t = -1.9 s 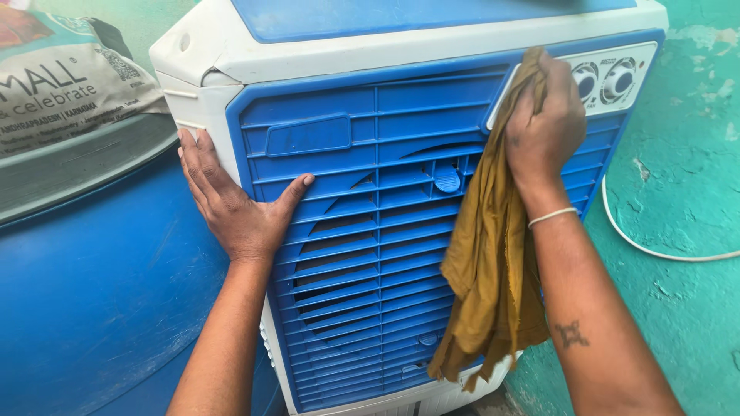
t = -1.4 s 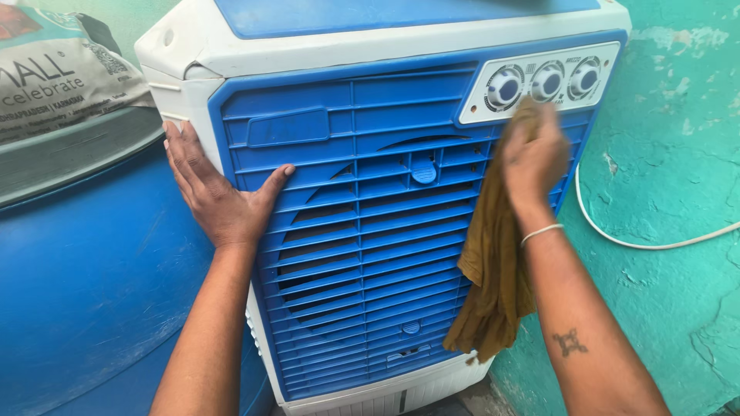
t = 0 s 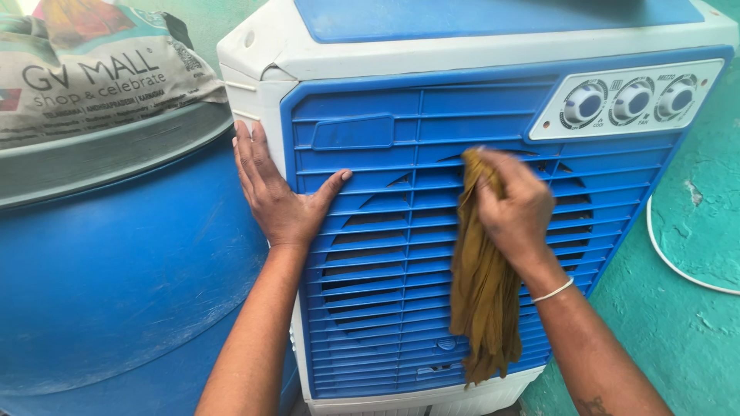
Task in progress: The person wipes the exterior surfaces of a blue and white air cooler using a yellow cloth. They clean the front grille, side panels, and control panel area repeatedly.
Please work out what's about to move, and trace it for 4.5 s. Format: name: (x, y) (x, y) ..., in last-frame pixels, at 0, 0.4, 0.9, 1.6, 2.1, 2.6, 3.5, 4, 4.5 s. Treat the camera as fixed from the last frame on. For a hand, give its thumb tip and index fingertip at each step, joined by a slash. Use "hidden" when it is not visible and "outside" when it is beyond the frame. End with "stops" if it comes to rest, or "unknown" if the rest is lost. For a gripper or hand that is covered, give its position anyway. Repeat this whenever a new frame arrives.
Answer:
yellow cloth: (483, 272) (423, 273) (374, 344) (247, 111) (289, 326) (235, 163) (259, 225) (275, 210) (210, 143)
left hand: (352, 176)/(257, 125) (348, 175)/(255, 125) (356, 389)/(361, 350) (265, 131)/(225, 84) (280, 296)/(256, 271) (267, 94)/(217, 77) (224, 114)/(206, 75) (229, 114)/(212, 86) (227, 143)/(203, 105)
right hand: (483, 177)/(483, 155) (418, 127)/(432, 112) (458, 181)/(435, 171) (417, 103)/(445, 59) (428, 111)/(449, 63) (419, 107)/(450, 68) (428, 108)/(460, 64) (424, 103)/(455, 66) (423, 110)/(452, 67)

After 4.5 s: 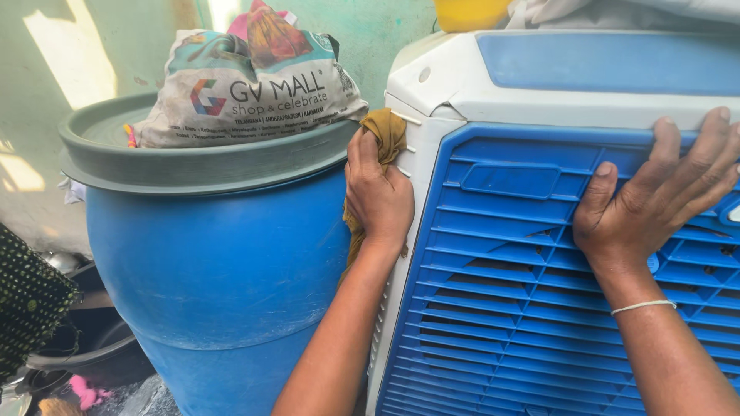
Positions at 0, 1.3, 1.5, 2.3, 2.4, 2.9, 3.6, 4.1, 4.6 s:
yellow cloth: (372, 168) (396, 256) (389, 270) (436, 210) (427, 221) (409, 333) (411, 335) (390, 217) (379, 137)
left hand: (387, 169)/(375, 133) (392, 200)/(394, 166) (386, 193)/(384, 161) (444, 188)/(436, 146) (438, 211)/(429, 173) (418, 278)/(412, 243) (412, 312)/(401, 284) (438, 174)/(392, 148) (385, 135)/(376, 129)
right hand: (610, 169)/(658, 127) (620, 170)/(645, 137) (617, 170)/(657, 136) (618, 175)/(664, 136) stops

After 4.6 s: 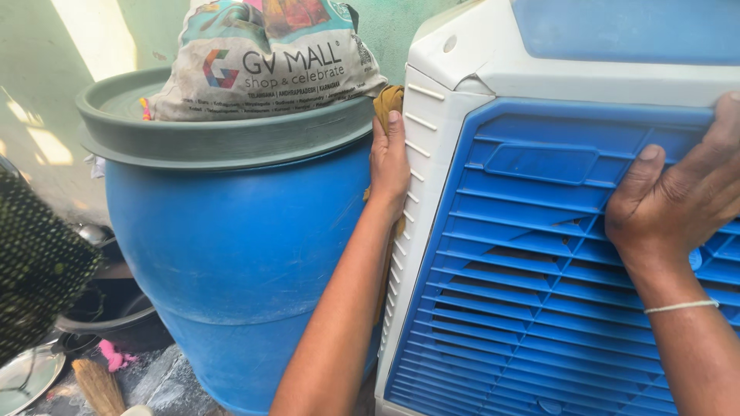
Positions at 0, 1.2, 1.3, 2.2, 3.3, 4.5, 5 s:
yellow cloth: (388, 116) (391, 339) (393, 336) (415, 206) (424, 227) (407, 252) (430, 226)
left hand: (395, 113)/(387, 107) (399, 288)/(396, 263) (405, 274)/(386, 249) (406, 65)/(376, 65) (442, 146)/(426, 118) (414, 158)/(399, 143) (448, 134)/(465, 82)
right hand: (656, 164)/(723, 114) (653, 158)/(716, 110) (659, 162)/(723, 108) (648, 146)/(717, 105) (654, 161)/(710, 113) (656, 153)/(718, 101) (653, 148)/(718, 93)

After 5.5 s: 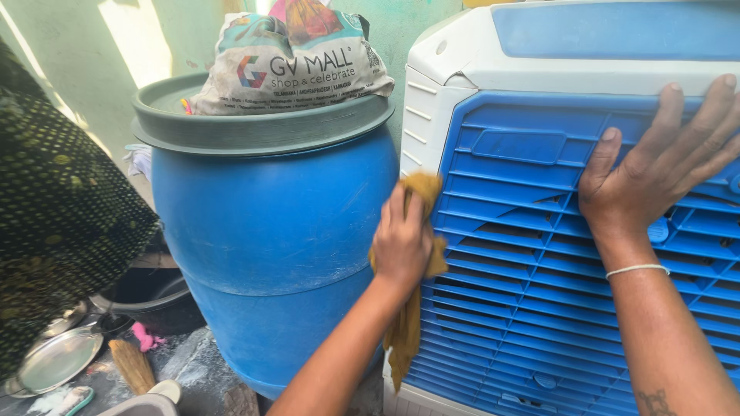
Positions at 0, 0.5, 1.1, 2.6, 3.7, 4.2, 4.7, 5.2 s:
yellow cloth: (413, 266) (430, 201) (398, 215) (406, 286) (404, 279) (404, 203) (398, 297) (391, 317)
left hand: (420, 220)/(417, 195) (449, 143)/(412, 113) (393, 114)/(383, 115) (415, 255)/(406, 237) (426, 229)/(411, 216) (409, 118)/(403, 104) (395, 228)/(393, 221) (397, 282)/(386, 266)
right hand: (617, 139)/(665, 92) (619, 134)/(675, 90) (609, 141)/(664, 99) (620, 146)/(665, 102) (611, 150)/(652, 110) (606, 146)/(658, 107) (621, 136)/(688, 97) (622, 124)/(697, 93)

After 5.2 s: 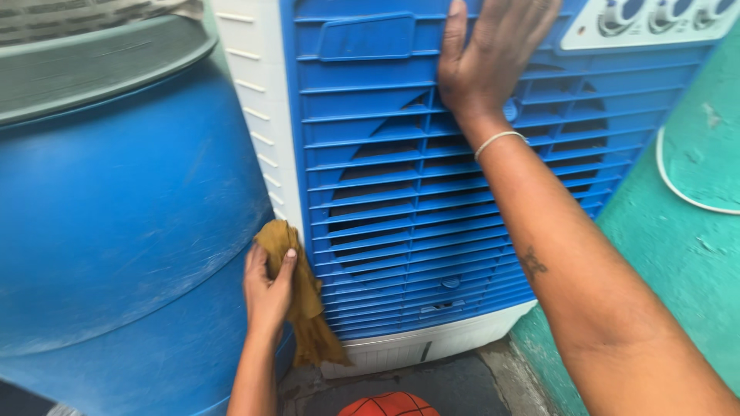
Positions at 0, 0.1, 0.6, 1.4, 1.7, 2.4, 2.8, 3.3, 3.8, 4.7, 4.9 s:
yellow cloth: (298, 289) (295, 293) (328, 269) (581, 226) (600, 200) (533, 247) (524, 241) (526, 253) (533, 252) (551, 253) (527, 251)
left hand: (292, 250)/(273, 238) (294, 256)/(274, 248) (337, 242)/(330, 226) (358, 250)/(328, 219) (372, 274)/(335, 232) (367, 267)/(333, 232) (368, 267)/(335, 230) (368, 266)/(337, 231) (367, 267)/(338, 230) stops
right hand: (456, 9)/outside (458, 6)/outside (462, 18)/outside (648, 148)/(683, 156) (571, 174)/(614, 147) (544, 201)/(555, 163) (534, 196)/(548, 162) (535, 226)/(555, 180) (519, 204)/(545, 165) (556, 197)/(585, 160) (536, 224)/(549, 179)

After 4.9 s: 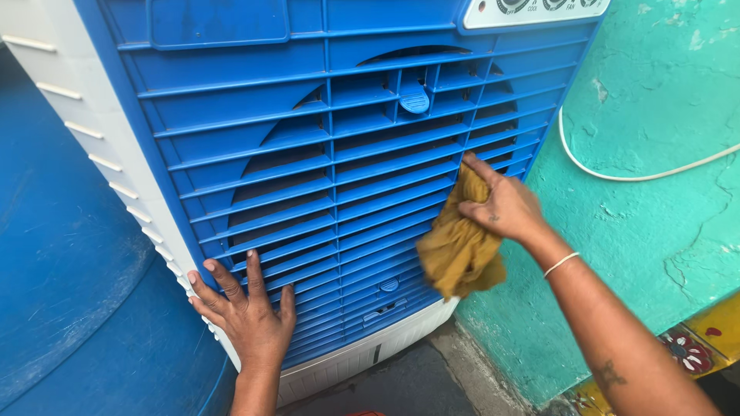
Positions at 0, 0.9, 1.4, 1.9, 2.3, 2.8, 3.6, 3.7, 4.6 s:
yellow cloth: (460, 240) (468, 256) (450, 269) (444, 252) (449, 257) (457, 253) (442, 256) (443, 263) (458, 277)
left hand: (288, 287)/(254, 252) (288, 288)/(260, 255) (292, 292)/(252, 258) (295, 296)/(255, 256) (302, 300)/(257, 258) (303, 296)/(257, 260) (298, 312)/(271, 260) (294, 309)/(272, 259) (282, 287)/(272, 260)
right hand: (466, 212)/(472, 163) (477, 207)/(499, 160) (461, 220)/(474, 176) (452, 224)/(465, 177) (440, 219)/(458, 174) (450, 221)/(467, 168) (429, 228)/(451, 183) (440, 236)/(453, 186) (464, 226)/(481, 189)

